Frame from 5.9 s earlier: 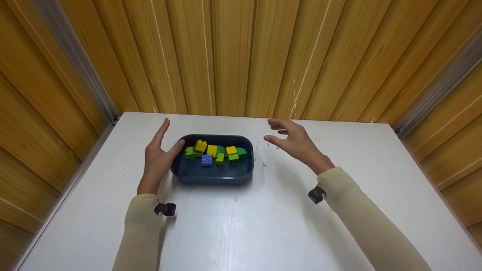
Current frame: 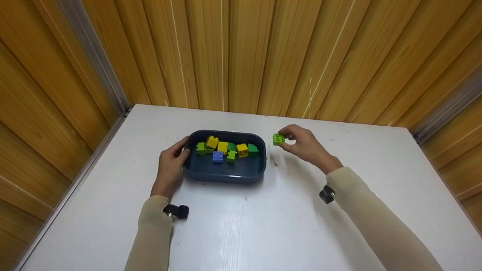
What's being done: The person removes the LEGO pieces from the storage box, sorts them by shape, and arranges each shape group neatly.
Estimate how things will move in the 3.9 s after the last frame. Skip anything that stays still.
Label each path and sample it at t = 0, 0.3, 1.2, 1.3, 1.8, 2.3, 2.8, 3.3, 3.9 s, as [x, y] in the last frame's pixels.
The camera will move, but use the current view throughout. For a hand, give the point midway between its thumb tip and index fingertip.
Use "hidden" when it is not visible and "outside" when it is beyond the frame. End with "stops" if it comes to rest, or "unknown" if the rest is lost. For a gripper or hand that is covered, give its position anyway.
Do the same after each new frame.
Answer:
lime green square brick: [279, 139] [284, 141] [287, 151] [287, 152] [286, 154] [285, 154] [285, 156] [285, 156] hidden
right hand: [283, 142] [288, 144] [292, 152] [291, 153] [290, 157] [290, 157] [288, 149] [279, 144] [268, 145]

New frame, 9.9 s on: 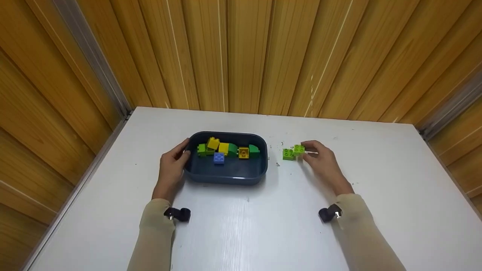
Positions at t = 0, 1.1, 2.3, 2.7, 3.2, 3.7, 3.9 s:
right hand: [306, 152] [311, 156] [310, 156] [311, 154] [293, 144] [269, 145] [260, 146]

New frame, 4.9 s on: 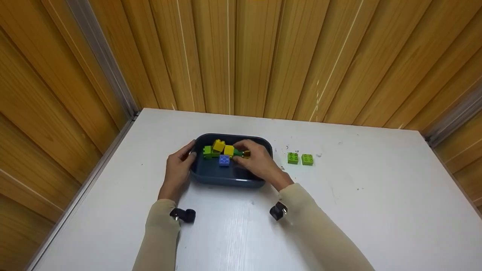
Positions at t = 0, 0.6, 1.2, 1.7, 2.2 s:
right hand: [238, 155] [231, 157] [228, 159] stops

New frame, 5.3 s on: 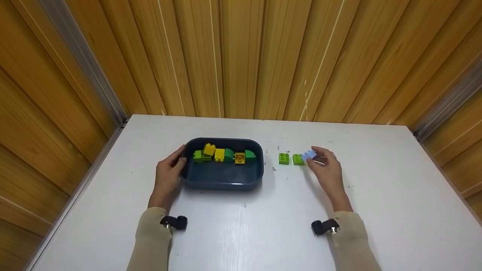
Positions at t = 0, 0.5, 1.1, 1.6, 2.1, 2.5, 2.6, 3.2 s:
right hand: [314, 156] [321, 160] [320, 161] [320, 161] [321, 161] [323, 158] [324, 157] [301, 146]

